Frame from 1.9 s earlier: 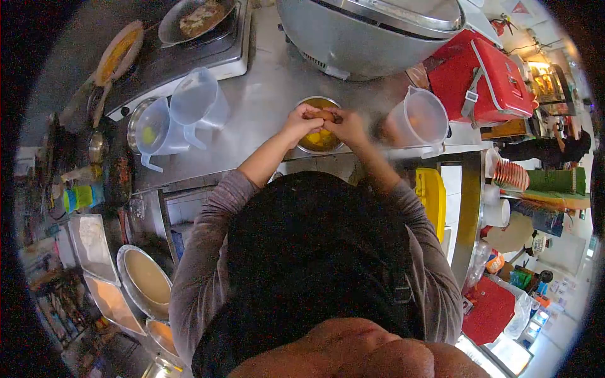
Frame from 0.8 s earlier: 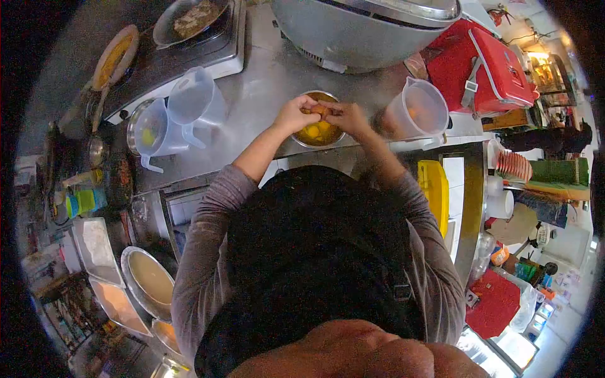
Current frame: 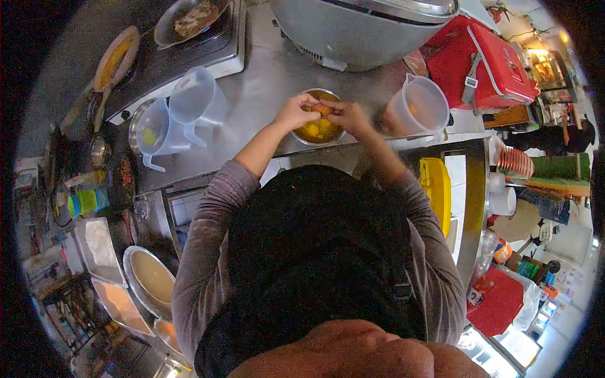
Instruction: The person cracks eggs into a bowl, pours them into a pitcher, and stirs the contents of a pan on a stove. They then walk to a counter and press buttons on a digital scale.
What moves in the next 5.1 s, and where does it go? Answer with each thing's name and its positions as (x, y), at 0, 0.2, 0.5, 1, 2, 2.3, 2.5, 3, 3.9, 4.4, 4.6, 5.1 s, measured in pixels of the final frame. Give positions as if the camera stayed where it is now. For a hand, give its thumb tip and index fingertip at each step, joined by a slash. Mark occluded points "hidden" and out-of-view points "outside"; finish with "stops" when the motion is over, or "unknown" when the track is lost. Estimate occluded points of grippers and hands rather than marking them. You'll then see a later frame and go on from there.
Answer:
brown egg: hidden hidden hidden hidden hidden hidden hidden hidden (424, 99) (406, 108) (367, 125) (369, 113)
left hand: (319, 116)/(316, 105) (319, 114)/(316, 104) (317, 114)/(315, 104) (312, 119)/(315, 108) (329, 130)/(333, 112) (301, 131)/(303, 117) (298, 135)/(298, 120) (258, 157)/(255, 146) (278, 154)/(279, 143) (284, 155)/(285, 143) (287, 154)/(290, 141) (290, 150)/(293, 136)
right hand: (325, 117)/(323, 102) (325, 117)/(323, 102) (329, 116)/(324, 101) (335, 117)/(322, 105) (400, 177)/(401, 167) (451, 151)/(457, 146) (424, 102)/(426, 100) (413, 102)/(408, 94) (422, 111)/(414, 97) (407, 119)/(406, 101) (365, 131)/(364, 117) (371, 115)/(371, 106)

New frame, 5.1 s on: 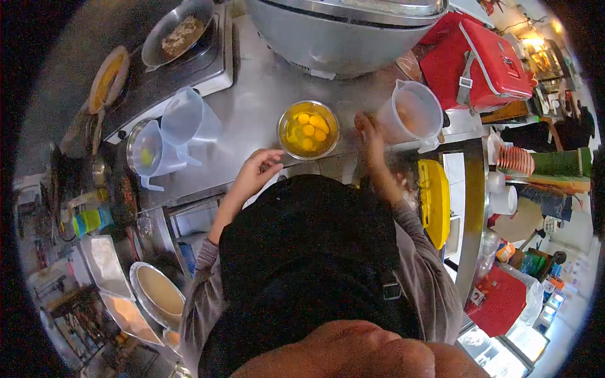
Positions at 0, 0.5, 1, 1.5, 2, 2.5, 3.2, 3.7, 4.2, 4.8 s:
brown egg: (360, 122) (331, 119) (313, 119) (311, 121) (314, 122) (311, 123) (339, 133) hidden hidden hidden
left hand: (280, 167)/(282, 153) (303, 137)/(304, 119) (309, 127)/(306, 112) (312, 125)/(305, 120) (310, 125)/(306, 119) (305, 128)/(303, 120) (341, 143)/(345, 127) (355, 171)/(362, 162) (286, 177)/(291, 167) (261, 188)/(261, 176)
right hand: (361, 124)/(362, 115) (333, 125)/(329, 111) (316, 126)/(315, 110) (307, 131)/(310, 115) (312, 130)/(311, 113) (317, 130)/(311, 113) (350, 125)/(335, 123) (407, 170)/(396, 166) (435, 136)/(433, 133) (404, 117)/(399, 108)

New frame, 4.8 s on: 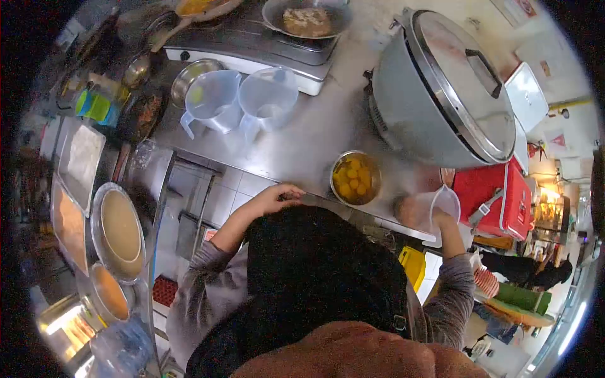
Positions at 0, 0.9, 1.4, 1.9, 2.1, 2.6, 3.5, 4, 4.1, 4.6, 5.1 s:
brown egg: hidden (447, 209) (459, 212) (391, 202) (387, 201) (378, 178) (367, 178) (367, 176) (362, 170) hidden hidden
left hand: (297, 203)/(304, 194) (310, 211)/(316, 201) (314, 214)/(326, 204) (325, 214)/(336, 204) (323, 213)/(332, 202) (369, 184)/(377, 169) (366, 184)/(363, 175) (359, 179)/(362, 168) (358, 176)/(366, 167) (373, 186)/(382, 169) (320, 181)/(325, 169)
right hand: (427, 211)/(426, 202) (449, 206)/(451, 199) (460, 216)/(464, 207) (394, 203)/(396, 195) (385, 205)/(392, 198) (382, 183)/(383, 172) (364, 186)/(369, 175) (370, 190)/(371, 172) (375, 187)/(377, 170) (406, 244)/(397, 236) (460, 238)/(462, 238)

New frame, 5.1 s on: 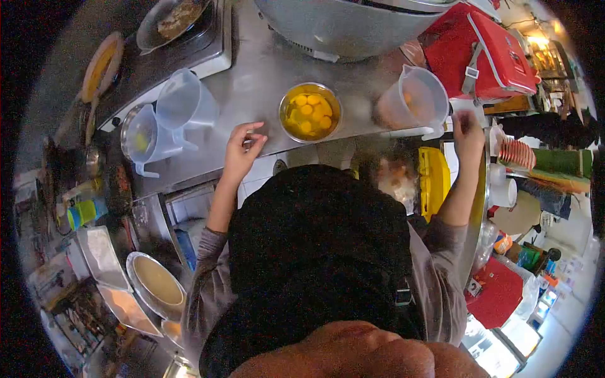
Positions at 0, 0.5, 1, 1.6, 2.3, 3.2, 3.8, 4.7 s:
brown egg: hidden hidden hidden hidden (431, 93) (402, 116) (356, 114) (317, 104)
left hand: (264, 140)/(261, 126) (246, 160)/(241, 148) (245, 162)/(240, 153) (256, 153)/(253, 143) (268, 143)/(267, 131) (266, 148)/(265, 137) (277, 148)/(277, 136) (315, 112)/(312, 99)
right hand: (456, 116)/(458, 114) (415, 110)/(405, 97) (417, 117)/(407, 105) (420, 119)/(410, 106) (431, 99)/(432, 85) (409, 122)/(404, 108) (355, 119)/(357, 107) (319, 111)/(320, 97)

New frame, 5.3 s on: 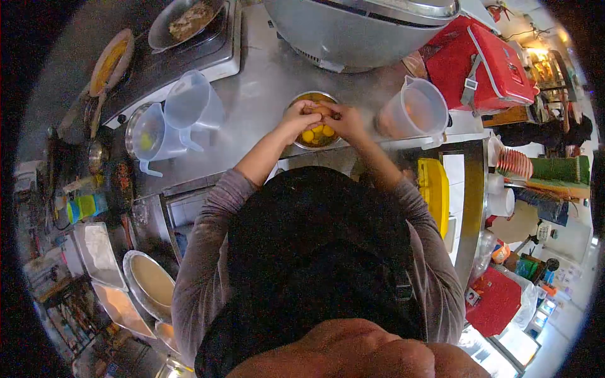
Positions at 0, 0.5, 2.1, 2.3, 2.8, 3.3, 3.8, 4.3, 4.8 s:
small steel bowl: (315, 123) (315, 123) (315, 123) (315, 123) (322, 120) (273, 79) (228, 68) (223, 62) (189, 84)
clear plastic pitcher: (194, 103) (194, 103) (194, 103) (194, 103) (194, 103) (217, 105) (223, 109) stops
left hand: (319, 117)/(317, 107) (323, 112)/(325, 105) (275, 118)/(270, 105) (235, 137)/(232, 132) (190, 145)/(169, 136) (202, 150)/(184, 131) (208, 155)/(192, 134) stops
right hand: (322, 119)/(323, 104) (320, 119)/(321, 102) (414, 170)/(400, 164) (388, 163)/(382, 160) (339, 133)/(340, 124) (301, 93)/(308, 81) (255, 72)/(260, 50) (255, 67)/(253, 37) (227, 93)/(198, 78)

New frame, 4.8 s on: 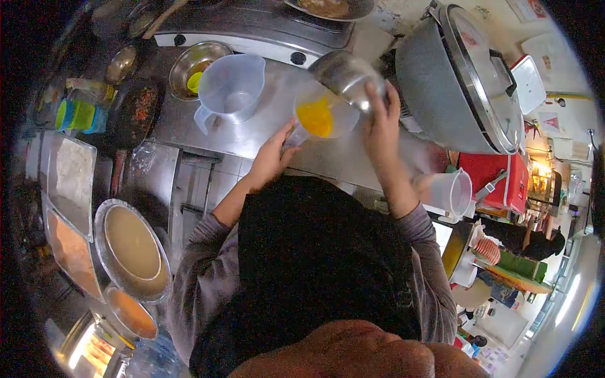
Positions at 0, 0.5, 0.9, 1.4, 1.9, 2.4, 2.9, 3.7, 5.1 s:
small steel bowl: (348, 80) (399, 123) (375, 159) stops
brown egg: hidden hidden hidden hidden hidden hidden (452, 187) (462, 192) (393, 157)
left hand: (296, 149)/(292, 120) (284, 154)/(274, 134) (267, 151)/(263, 145) (286, 158)/(282, 156) (295, 168)/(294, 166) (305, 172)/(304, 170) (320, 173)/(318, 171) (364, 186)/(371, 178) (391, 165)/(393, 151)
right hand: (373, 116)/(368, 86) (398, 149)/(399, 140) (386, 178)/(394, 166) (438, 185)/(437, 176) (438, 188)/(436, 177) (442, 196)/(437, 188) (448, 200)/(443, 191) (460, 198)/(468, 187) (395, 165)/(395, 152)

